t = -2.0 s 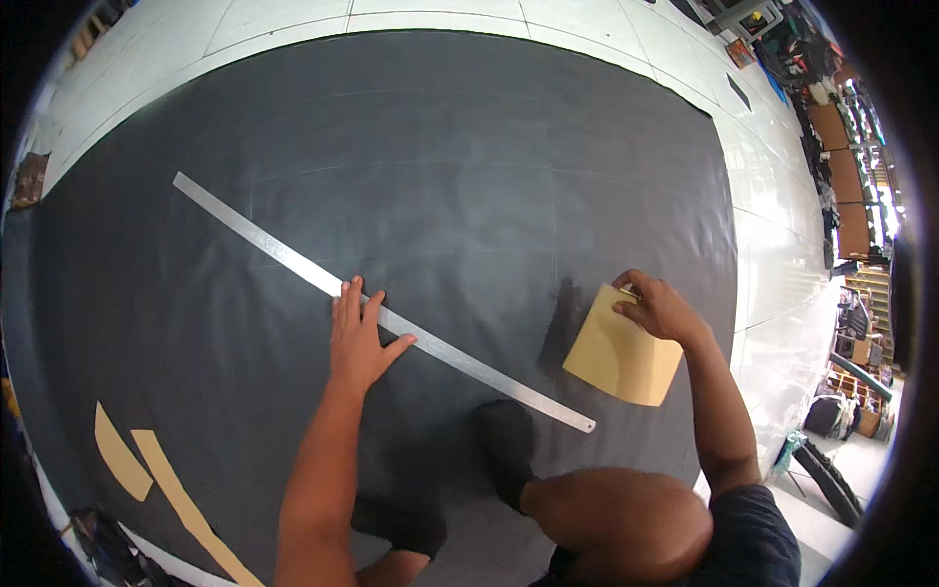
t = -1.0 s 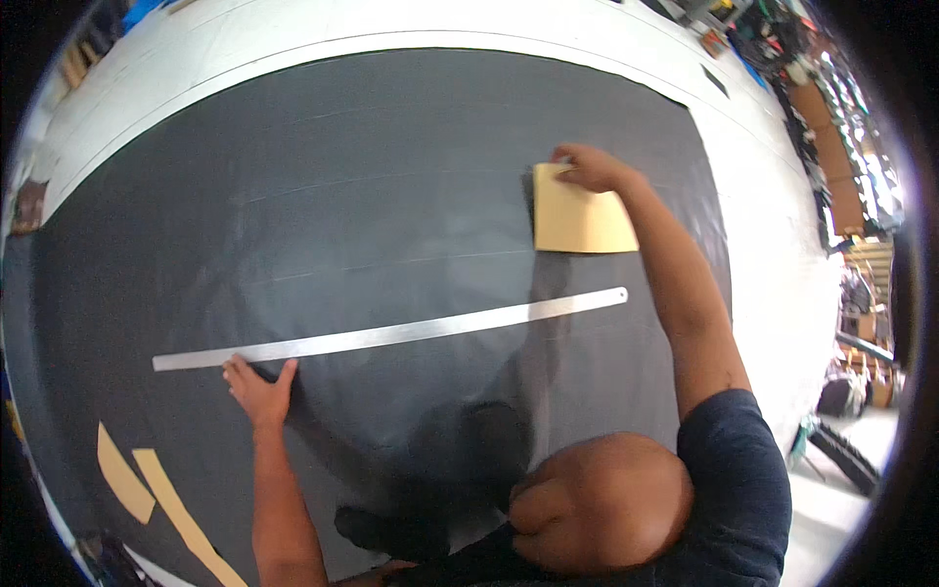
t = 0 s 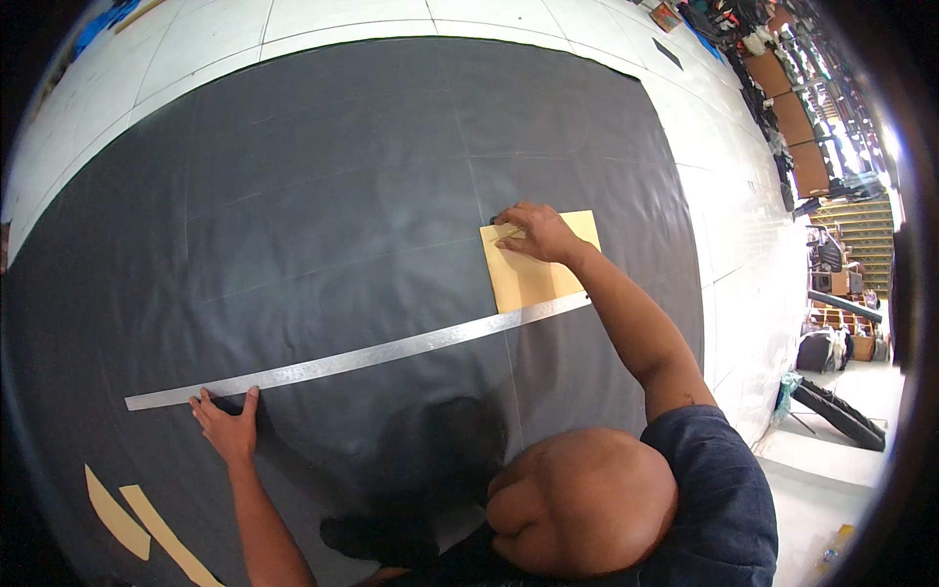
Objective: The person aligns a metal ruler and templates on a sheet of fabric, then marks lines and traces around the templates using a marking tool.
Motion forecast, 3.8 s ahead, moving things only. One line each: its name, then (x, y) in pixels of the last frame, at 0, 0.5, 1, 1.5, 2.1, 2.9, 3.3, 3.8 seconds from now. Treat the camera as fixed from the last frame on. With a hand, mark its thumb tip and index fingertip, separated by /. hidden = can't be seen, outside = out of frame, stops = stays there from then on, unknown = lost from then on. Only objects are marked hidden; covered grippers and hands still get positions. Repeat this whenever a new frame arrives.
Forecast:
long metal ruler: (364, 357) (364, 357) (345, 364) (285, 379) (281, 382) (309, 377) (355, 367) (364, 364)
rectangular tan template: (540, 269) (542, 266) (493, 259) (267, 338) (268, 335) (347, 304) (538, 271) (537, 277)
thin yellow marking pen: (508, 235) (511, 235) (468, 209) (238, 278) (237, 290) (307, 259) (509, 223) (503, 230)
left hand: (251, 392)/(199, 391) (253, 390)/(199, 388) (259, 394)/(205, 396) (270, 391)/(212, 399) (272, 392)/(213, 399) (268, 395)/(209, 399) stops
right hand: (504, 244)/(501, 225) (505, 246)/(502, 226) (461, 225)/(456, 211) (238, 289)/(241, 273) (242, 301)/(241, 285) (316, 275)/(312, 256) (508, 241)/(508, 219) (503, 251)/(500, 230)

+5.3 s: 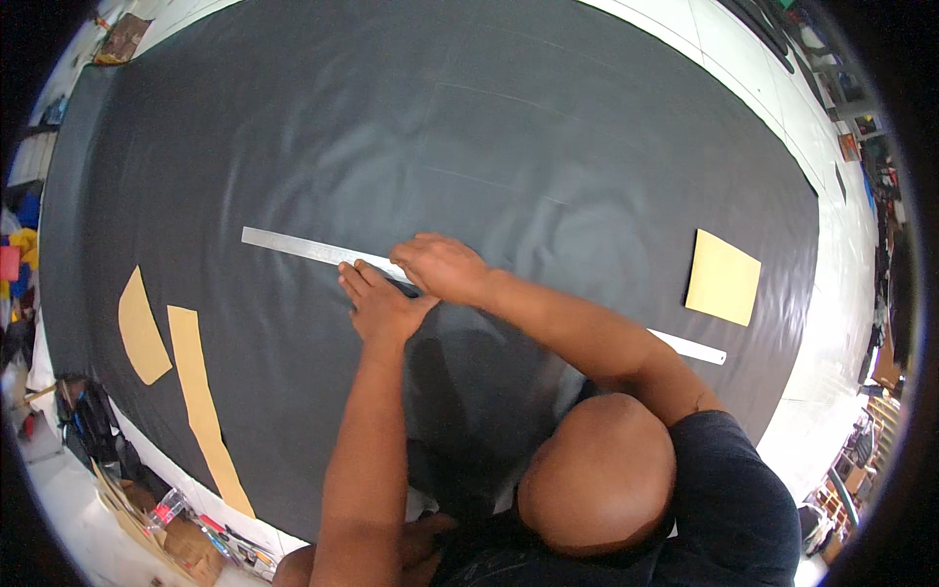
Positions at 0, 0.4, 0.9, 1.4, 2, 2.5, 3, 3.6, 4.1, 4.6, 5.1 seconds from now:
long metal ruler: (408, 276) (504, 301) (515, 307) (404, 280) (495, 301) (487, 335) (473, 347) (501, 357) stops
rectangular tan template: (723, 279) (723, 279) (723, 279) (723, 279) (723, 279) (723, 279) (723, 279) (718, 279) (699, 315) (673, 374) (672, 378)
thin yellow marking pen: hidden (599, 323) (673, 347) (666, 348) (656, 349) (645, 390) hidden hidden (701, 255) (665, 324) (665, 328)
left hand: (439, 296)/(354, 263) (426, 292)/(345, 262) (415, 292)/(336, 263) (416, 298)/(338, 267) (440, 300)/(356, 259) (428, 325)/(362, 291) (426, 337)/(364, 300) (404, 334)/(337, 302) unknown
right hand: (407, 268)/(402, 262) (596, 324)/(597, 315) (667, 344)/(670, 340) (443, 302)/(446, 292) (645, 348)/(644, 337) (642, 383)/(647, 366) (705, 463)/(708, 450) (693, 258)/(717, 231) (674, 289)/(700, 254) (653, 342)/(670, 321) (652, 344)/(665, 324)

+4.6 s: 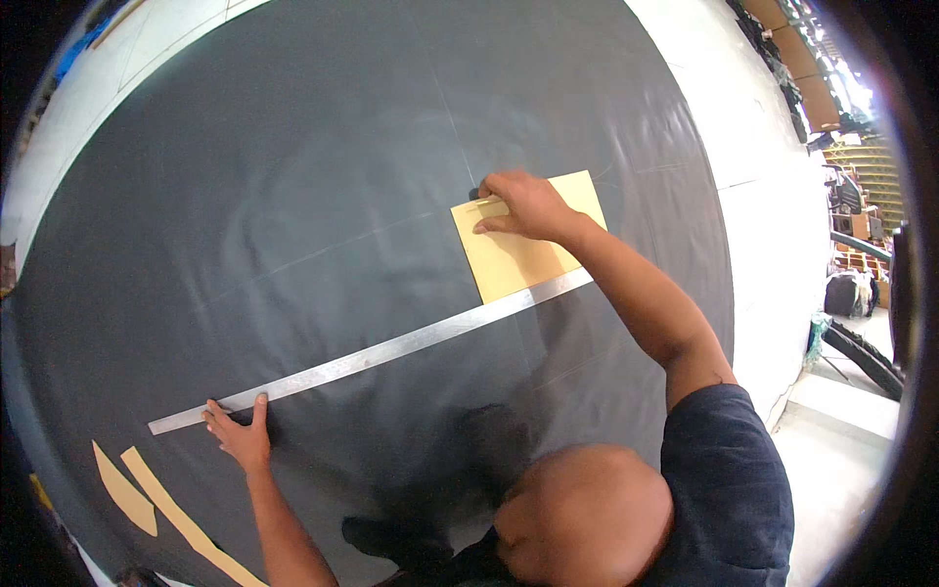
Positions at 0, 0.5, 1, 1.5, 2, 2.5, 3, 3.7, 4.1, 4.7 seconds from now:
long metal ruler: (368, 349) (376, 350) (370, 352) (365, 355) (345, 365) (295, 381) (294, 383) (297, 381) (334, 365) (381, 346)
rectangular tan template: (527, 244) (531, 249) (529, 247) (522, 243) (381, 267) (277, 337) (278, 332) (279, 329) (442, 247) (551, 237)
thin yellow marking pen: (483, 203) (487, 206) (485, 204) (483, 203) (340, 221) (241, 292) (247, 303) (247, 298) (400, 195) (510, 189)
right hand: (481, 230)/(488, 196) (483, 231)/(484, 203) (481, 230)/(485, 202) (479, 226)/(481, 199) (344, 236)/(344, 218) (242, 299)/(241, 282) (249, 307)/(247, 287) (250, 305)/(248, 286) (406, 216)/(400, 191) (509, 210)/(502, 188)

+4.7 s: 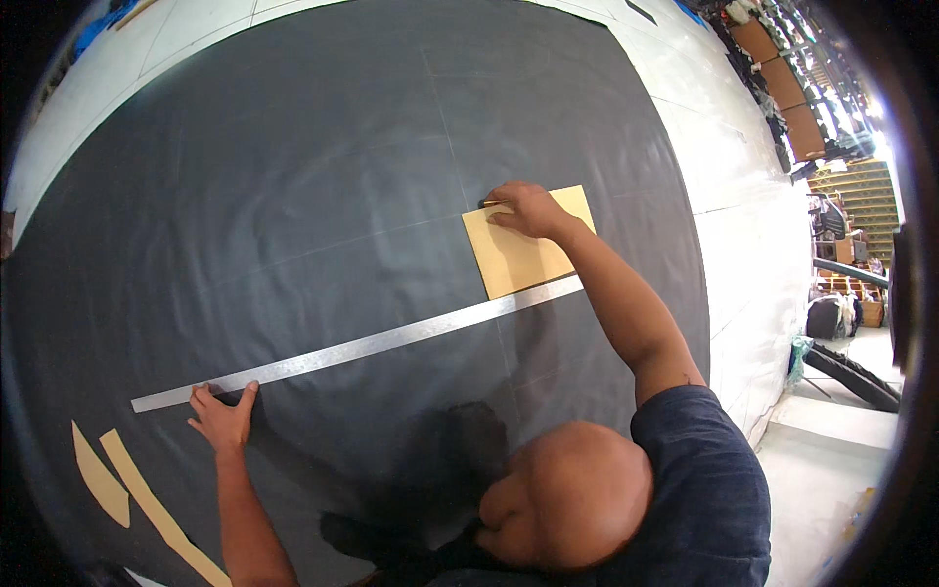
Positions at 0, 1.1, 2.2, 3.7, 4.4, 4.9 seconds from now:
long metal ruler: (367, 345) (361, 352) (361, 351) (334, 349) (353, 345) (355, 348)
rectangular tan template: (531, 245) (529, 253) (538, 217) stops
thin yellow marking pen: (496, 203) (485, 207) (514, 153) hidden (514, 304) (507, 318)
right hand: (494, 221)/(488, 202) (490, 226)/(491, 208) (499, 169)/(508, 157) (386, 338)/(385, 325) (496, 296)/(499, 293) (263, 392)/(256, 384)

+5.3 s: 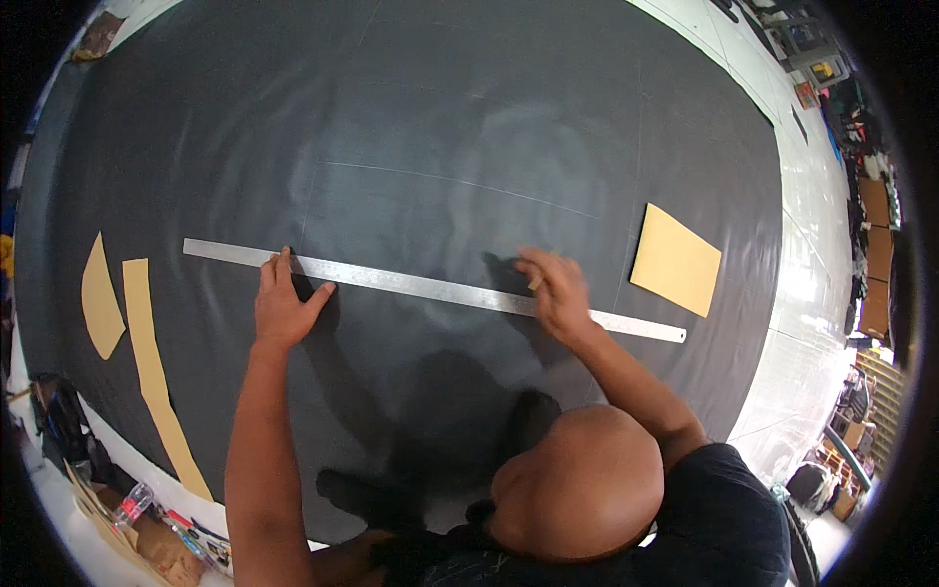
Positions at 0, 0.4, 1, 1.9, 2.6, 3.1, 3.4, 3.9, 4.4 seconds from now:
long metal ruler: (436, 289) (436, 312) (170, 445) (170, 445) (508, 376) (504, 377) (498, 373) (504, 377) (461, 356)
rectangular tan template: (676, 260) (676, 260) (676, 260) (676, 260) (684, 256) (674, 249) (703, 250) (670, 323) (623, 338)
thin yellow marking pen: (597, 342) (588, 350) (613, 371) hidden (720, 284) (639, 254) (705, 276) (651, 248) (617, 279)
left hand: (327, 285)/(283, 252) (332, 298)/(293, 272) outside (469, 367)/(458, 347) (478, 380)/(480, 353) (470, 387)/(477, 354) (468, 385)/(475, 355) (476, 381)/(475, 354) (373, 350)/(346, 328)
right hand: (529, 275)/(520, 256) (578, 352)/(581, 339) (596, 372)/(610, 369) (641, 315)/(648, 296) (698, 280)/(706, 270) (639, 274)/(638, 257) (693, 273)/(702, 265) (650, 271)/(649, 256) (592, 315)/(605, 288)

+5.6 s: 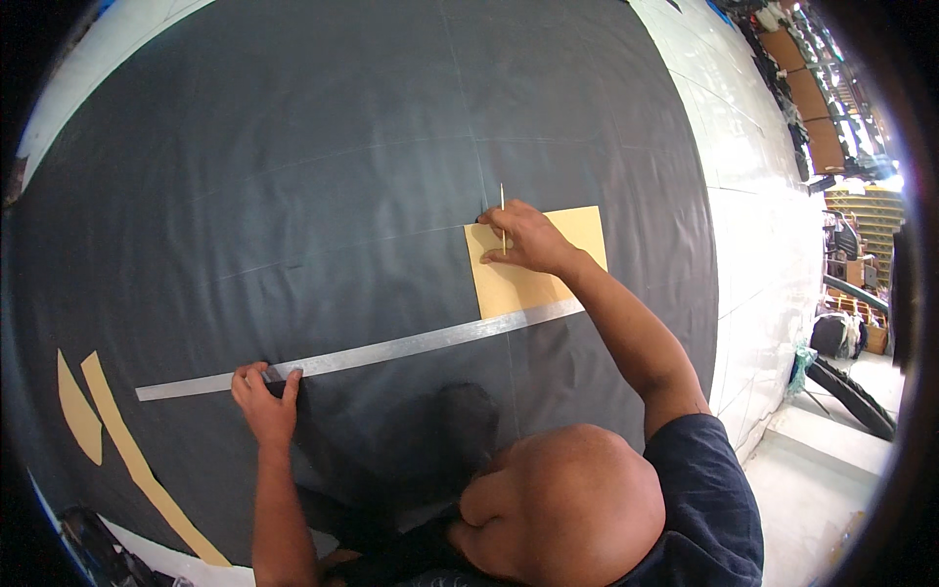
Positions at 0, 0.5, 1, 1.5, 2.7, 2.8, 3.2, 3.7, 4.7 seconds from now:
long metal ruler: (370, 354) (350, 356) (310, 360) (291, 370) (288, 373) (290, 373) (335, 361) (372, 353) (370, 353)
rectangular tan template: (537, 273) (538, 252) (318, 272) (290, 319) (288, 317) (290, 316) (435, 257) (547, 259) (544, 269)
thin yellow marking pen: (503, 219) (505, 190) (268, 209) (240, 257) (240, 265) (240, 265) (384, 193) (516, 198) (517, 212)
left hand: (293, 375)/(261, 366) (201, 426)/(177, 403) (238, 386)/(189, 380) (238, 386)/(188, 383) (241, 389)/(186, 382) (242, 389)/(186, 381) (237, 392)/(177, 382) (233, 392)/(177, 383) (227, 393)/(174, 382)
right hand: (486, 259)/(487, 227) (491, 222)/(499, 206) (262, 244)/(271, 223) (240, 290)/(245, 270) (239, 300)/(241, 277) (241, 298)/(244, 276) (388, 221)/(390, 204) (505, 227)/(517, 211) (501, 237)/(507, 222)

